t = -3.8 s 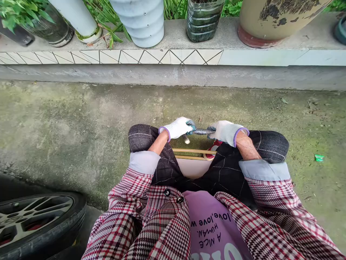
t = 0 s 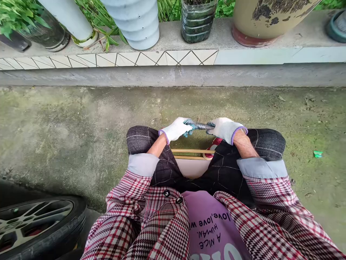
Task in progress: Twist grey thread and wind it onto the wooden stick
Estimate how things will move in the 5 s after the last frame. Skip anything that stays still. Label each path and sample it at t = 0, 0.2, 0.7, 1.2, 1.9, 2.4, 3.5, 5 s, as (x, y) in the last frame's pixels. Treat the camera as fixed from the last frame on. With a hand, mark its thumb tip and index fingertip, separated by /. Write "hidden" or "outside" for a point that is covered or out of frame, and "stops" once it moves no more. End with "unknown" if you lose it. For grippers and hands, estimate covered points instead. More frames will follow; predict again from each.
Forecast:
thick wooden stick wound with grey thread: (203, 127) (202, 117) (199, 129) (202, 128) (203, 123) hidden (201, 129) (203, 125)
right hand: (208, 130)/(210, 130) (203, 125)/(205, 125) (203, 139)/(205, 137) (205, 135)/(210, 132) (205, 134)/(205, 131) unknown

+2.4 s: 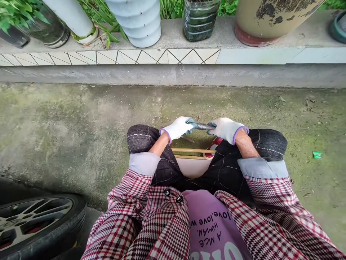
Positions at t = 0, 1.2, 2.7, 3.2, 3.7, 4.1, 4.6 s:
thick wooden stick wound with grey thread: hidden (202, 128) (204, 124) (201, 125) (202, 131) (203, 117) (199, 136)

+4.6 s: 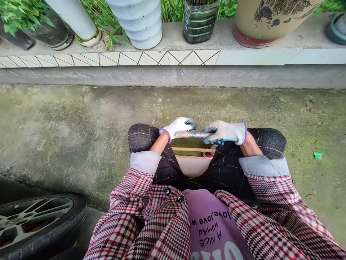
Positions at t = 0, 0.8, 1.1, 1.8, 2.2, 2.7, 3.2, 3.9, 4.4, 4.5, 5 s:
thick wooden stick wound with grey thread: (199, 135) (202, 117) (205, 117) (216, 104) (215, 106) (212, 107) (208, 116) (202, 128) (202, 128) (203, 120) (208, 118)
thin wooden stick with a little thread: (189, 136) (187, 133) (193, 132) (185, 135) (192, 136) (191, 147) (190, 143) (192, 137) (190, 140) stops
left hand: (192, 128)/(193, 130) (195, 126)/(197, 128) (198, 127)/(196, 131) (194, 119)/(195, 119) (195, 121)/(193, 122) (196, 126)/(197, 128) (195, 129)/(196, 130) (199, 131)/(195, 130) (195, 129)/(195, 130) (196, 125)/(198, 126) (195, 126)/(197, 125)
right hand: (205, 142)/(207, 141) (205, 125)/(207, 125) (203, 126)/(204, 123) (212, 107)/(214, 111) (210, 110)/(214, 110) (210, 112)/(211, 116) unknown

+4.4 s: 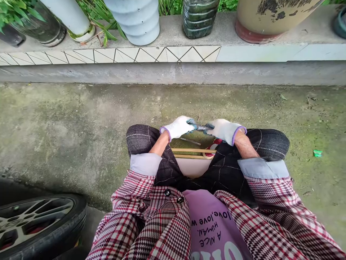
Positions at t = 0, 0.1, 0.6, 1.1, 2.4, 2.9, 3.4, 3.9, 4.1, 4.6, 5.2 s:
thick wooden stick wound with grey thread: (202, 128) (203, 120) (208, 119) (202, 128) (202, 131) (203, 117) (209, 114) (206, 118) (205, 119) (209, 119) (203, 121)
thin wooden stick with a little thread: (190, 141) (189, 144) (188, 141) (189, 140) (187, 144) (184, 142) (185, 138) (181, 141) (186, 140) (188, 142) (181, 140)
left hand: (195, 129)/(195, 131) (196, 126)/(198, 127) (194, 126)/(197, 126) (194, 126)/(195, 126) (195, 130)/(195, 132) (196, 125)/(198, 125) (197, 124)/(199, 125) (196, 129)/(196, 130) (197, 126)/(198, 127) stops
right hand: (206, 132)/(209, 132) (206, 127)/(209, 128) (207, 125)/(209, 126) (206, 132)/(208, 132) (206, 133)/(208, 133) (204, 124)/(206, 125) (206, 122)/(208, 121) unknown

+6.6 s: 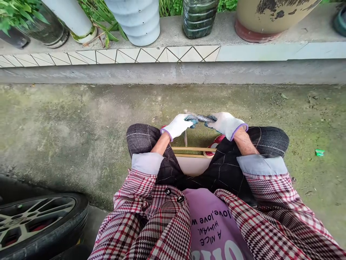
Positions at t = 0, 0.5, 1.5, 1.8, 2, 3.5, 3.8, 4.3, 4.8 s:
thick wooden stick wound with grey thread: (204, 119) (203, 118) (243, 91) (239, 93) (239, 93) (246, 90) (246, 90) (247, 90) (243, 91)
thin wooden stick with a little thread: (185, 138) (195, 137) (186, 141) (187, 141) (187, 141) (186, 141) (186, 142) stops
left hand: (195, 123)/(198, 123) (199, 125)/(199, 127) (197, 130)/(198, 125) (200, 129)/(199, 127) (200, 129)/(199, 128) (191, 108)/(194, 122) (195, 114)/(195, 127) (198, 122)/(192, 127) (196, 123)/(194, 125)
right hand: (206, 125)/(209, 125) (202, 124)/(204, 123) (241, 95)/(234, 94) (238, 96)/(232, 94) (238, 96)/(231, 95) (244, 94)/(238, 94) (243, 94)/(238, 94) (245, 94)/(238, 93) (241, 96)/(233, 94)

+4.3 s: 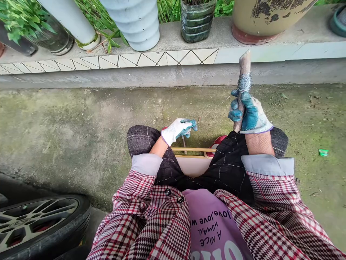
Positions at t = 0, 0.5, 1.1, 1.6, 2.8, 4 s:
thick wooden stick wound with grey thread: (243, 90) (240, 92) (237, 93) (224, 100) (204, 122) (197, 100)
thin wooden stick with a little thread: (184, 142) (183, 143) (182, 143) (181, 143) (182, 145) (176, 123)
left hand: (197, 123)/(192, 128) (195, 124)/(194, 126) (199, 118)/(200, 128) (196, 123)/(196, 125) (198, 129)/(194, 131) (192, 97)/(190, 97)
right hand: (242, 94)/(235, 94) (237, 96)/(230, 95) (234, 97)/(228, 97) (220, 102)/(218, 106) (203, 127)/(205, 126) (200, 107)/(205, 108)

